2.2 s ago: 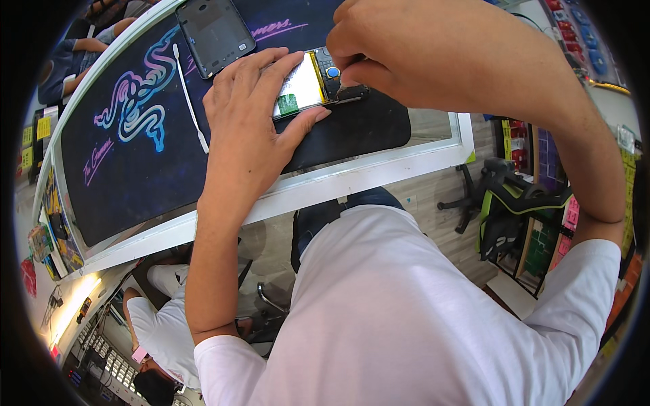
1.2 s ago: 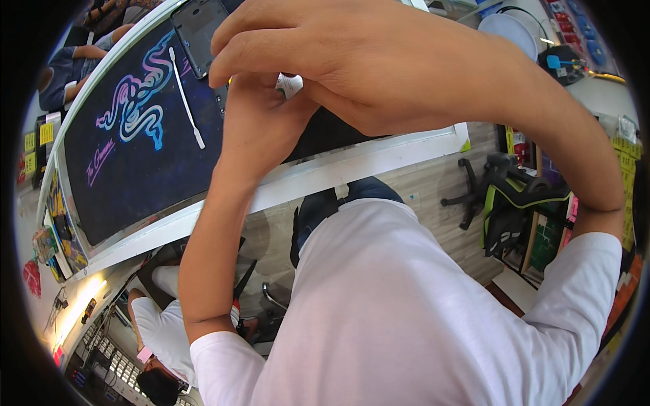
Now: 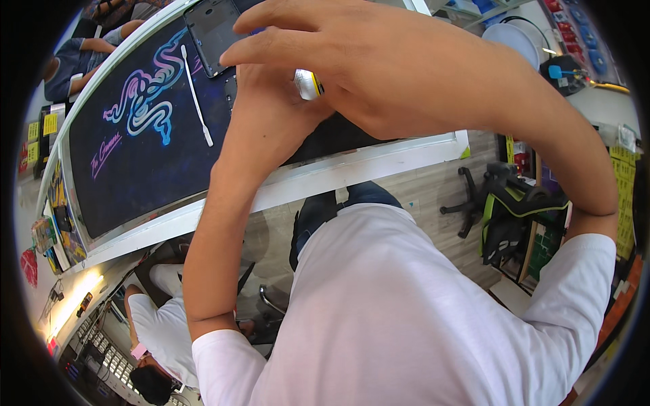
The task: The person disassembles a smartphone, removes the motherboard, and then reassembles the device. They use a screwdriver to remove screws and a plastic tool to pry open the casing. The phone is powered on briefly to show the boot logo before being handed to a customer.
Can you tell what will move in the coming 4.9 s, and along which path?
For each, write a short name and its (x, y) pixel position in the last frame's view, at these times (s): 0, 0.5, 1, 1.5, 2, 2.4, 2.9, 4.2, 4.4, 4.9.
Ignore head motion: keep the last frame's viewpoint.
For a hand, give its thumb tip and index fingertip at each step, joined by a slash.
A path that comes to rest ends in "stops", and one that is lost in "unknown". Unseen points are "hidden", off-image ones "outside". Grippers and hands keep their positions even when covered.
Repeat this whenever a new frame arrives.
opened smartphone with exposed battery: (304, 84) (302, 85) (307, 82) (310, 84) (293, 80) (259, 85) (259, 85) (293, 69) (295, 72) (260, 80)
silver precision screwdriver: hidden (381, 56) (380, 71) hidden hidden hidden hidden hidden hidden hidden
left hand: (333, 91)/(313, 44) (316, 119)/(308, 83) (320, 116)/(312, 76) (337, 104)/(335, 64) (335, 110)/(332, 67) (376, 80)/(368, 57) (380, 97)/(355, 49) (331, 112)/(315, 62) (330, 112)/(317, 64) (354, 81)/(342, 41)
right hand: (331, 82)/(249, 40) (392, 72)/(408, 62) (396, 76)/(406, 65) (409, 87)/(392, 74) (393, 84)/(388, 71) (329, 62)/(280, 12) (360, 79)/(294, 45) (381, 86)/(381, 79) (382, 85)/(371, 72) (301, 43)/(270, 6)

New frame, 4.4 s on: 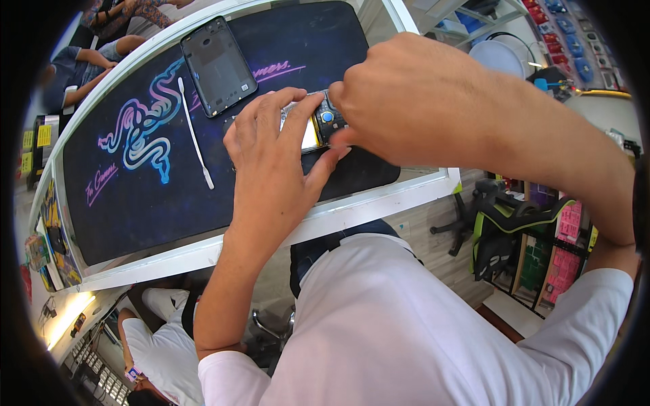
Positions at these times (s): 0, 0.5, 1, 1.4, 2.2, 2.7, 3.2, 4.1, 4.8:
opened smartphone with exposed battery: (302, 128) (268, 137) (268, 137) (268, 137) (305, 125) (301, 124) (301, 124) (313, 124) (266, 130)
silver precision screwdriver: hidden hidden hidden hidden (391, 98) (394, 84) (393, 99) hidden hidden
left hand: (328, 153)/(317, 105) (352, 122)/(341, 81) (343, 120)/(325, 77) (350, 118)/(331, 63) (317, 151)/(307, 105) (316, 126)/(313, 121) (312, 144)/(312, 92) (332, 144)/(332, 106) (357, 127)/(344, 107)
right hand: (381, 129)/(370, 115) (310, 99)/(277, 54) (321, 98)/(286, 67) (323, 97)/(285, 55) (392, 110)/(405, 96) (379, 104)/(401, 90) (391, 108)/(387, 98) (376, 110)/(361, 94) (351, 116)/(285, 75)

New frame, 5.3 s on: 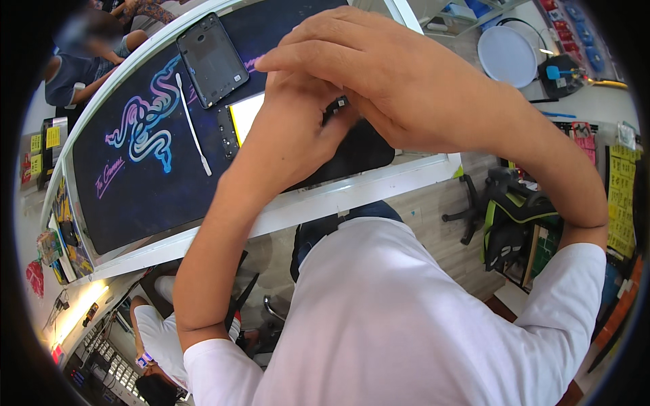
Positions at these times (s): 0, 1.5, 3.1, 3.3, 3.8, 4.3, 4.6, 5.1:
opened smartphone with exposed battery: (252, 116) (268, 119) (217, 115) (223, 127) (220, 128) (224, 136) (209, 132) (216, 131)
silver precision screwdriver: hidden (390, 90) (362, 48) (365, 46) (301, 121) (291, 43) (272, 66) (272, 70)
black motherboard cover plate: (328, 100) (328, 100) (219, 66) (222, 86) (219, 93) (231, 102) (216, 98) (220, 98)
left hand: (359, 106)/(349, 61) (281, 150)/(247, 103) (216, 130)/(205, 111) (216, 142)/(218, 129) (217, 155)/(226, 132) (227, 167)/(228, 143) (222, 160)/(213, 133) (230, 161)/(218, 136)
right hand: (342, 95)/(280, 65) (388, 90)/(393, 86) (376, 56)/(351, 49) (359, 62)/(344, 59) (268, 115)/(244, 62) (302, 59)/(284, 47) (285, 69)/(282, 60) (284, 71)/(281, 65)

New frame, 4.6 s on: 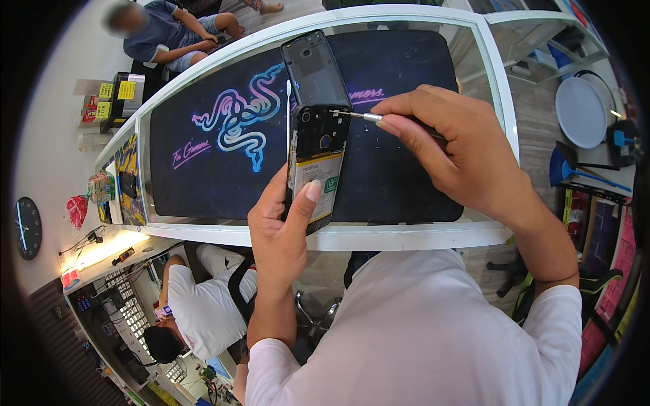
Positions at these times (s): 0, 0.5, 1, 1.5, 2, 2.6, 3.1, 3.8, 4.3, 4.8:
opened smartphone with exposed battery: (318, 167) (322, 167) (327, 169) (321, 171) (311, 164) (302, 171) (302, 167) (302, 165) (311, 184) (323, 191)
silver precision screwdriver: (381, 120) (381, 124) (378, 124) (380, 127) (380, 126) (360, 130) (374, 134) (386, 137) (383, 125) (324, 145)
black motherboard cover plate: (323, 129) (327, 131) (333, 133) (328, 137) (317, 130) (311, 141) (311, 139) (311, 133) (314, 141) (323, 149)
left hand: (317, 185)/(310, 155) (325, 189)/(315, 159) (330, 190)/(316, 159) (324, 189)/(305, 160) (313, 186)/(297, 156) (304, 195)/(291, 163) (304, 188)/(288, 159) (304, 186)/(288, 159) (301, 191)/(309, 168) (319, 197)/(327, 174)
right hand: (393, 128)/(390, 114) (392, 129)/(389, 121) (396, 133)/(408, 139) (381, 137)/(392, 129) (369, 128)/(387, 128) (362, 138)/(376, 140) (361, 137)/(375, 139) (375, 144)/(382, 138) (371, 157)/(369, 118) (335, 171)/(332, 124)

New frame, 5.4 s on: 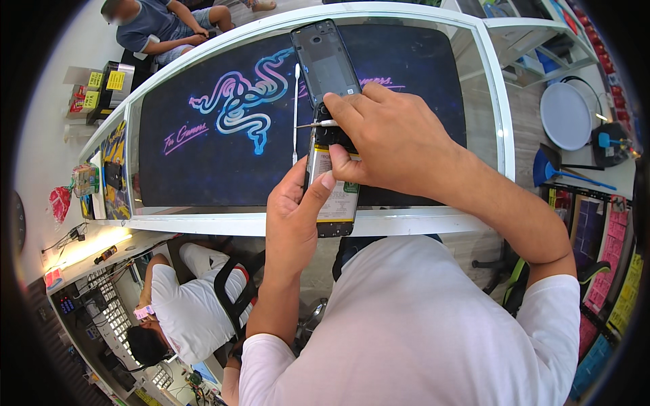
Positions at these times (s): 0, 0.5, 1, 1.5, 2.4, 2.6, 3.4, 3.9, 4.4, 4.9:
opened smartphone with exposed battery: (330, 171) (330, 170) (335, 172) (317, 171) (323, 148) (330, 149) (327, 152) (305, 154) (315, 161) (317, 165)
silver precision screwdriver: (327, 123) (325, 119) (330, 128) (415, 110) (373, 123) (373, 122) (365, 125) (384, 109) (380, 118) (382, 122)
black motherboard cover plate: (330, 130) (330, 127) (329, 122) (393, 124) hidden hidden hidden hidden hidden hidden
left hand: (331, 172)/(335, 151) (332, 171)/(335, 152) (331, 175)/(336, 158) (304, 176)/(314, 155) (323, 185)/(310, 150) (330, 185)/(307, 150) (333, 190)/(314, 156) (295, 177)/(299, 143) (309, 194)/(314, 151) (311, 198)/(317, 156)
right hand: (341, 148)/(339, 102) (342, 146)/(332, 98) (345, 140)/(343, 113) (403, 122)/(401, 122) (352, 128)/(356, 133) (351, 132)/(353, 136) (349, 129)/(346, 144) (346, 113)/(352, 121) (344, 136)/(345, 137) (344, 143)/(347, 141)

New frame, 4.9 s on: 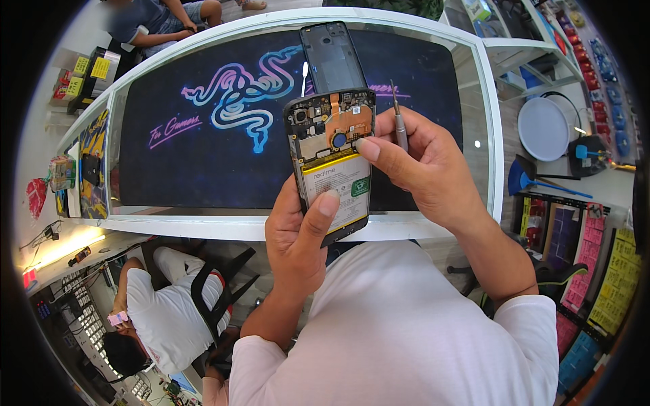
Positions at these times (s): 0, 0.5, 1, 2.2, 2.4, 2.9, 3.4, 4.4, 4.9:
opened smartphone with exposed battery: (331, 166) (326, 168) (328, 140) (307, 190) (313, 190) (319, 185) stops
silver precision screwdriver: (400, 128) (388, 130) (391, 139) (390, 162) (400, 164) (414, 163) (414, 162) (417, 161) (421, 164)
left hand: (325, 201)/(327, 158) (322, 198)/(321, 160) (333, 158)/(297, 117) (235, 164)/(337, 131) (238, 164)/(340, 132) (243, 162)/(311, 119) (239, 161)/(326, 121) (247, 149)/(339, 113) (249, 150)/(342, 114)
right hand: (364, 145)/(361, 144) (355, 146)/(352, 146) (347, 156)/(355, 148) (359, 184)/(347, 194) (368, 186)/(357, 194) (379, 183)/(374, 193) (378, 184)/(374, 193) (384, 183)/(377, 193) (384, 185)/(377, 195)

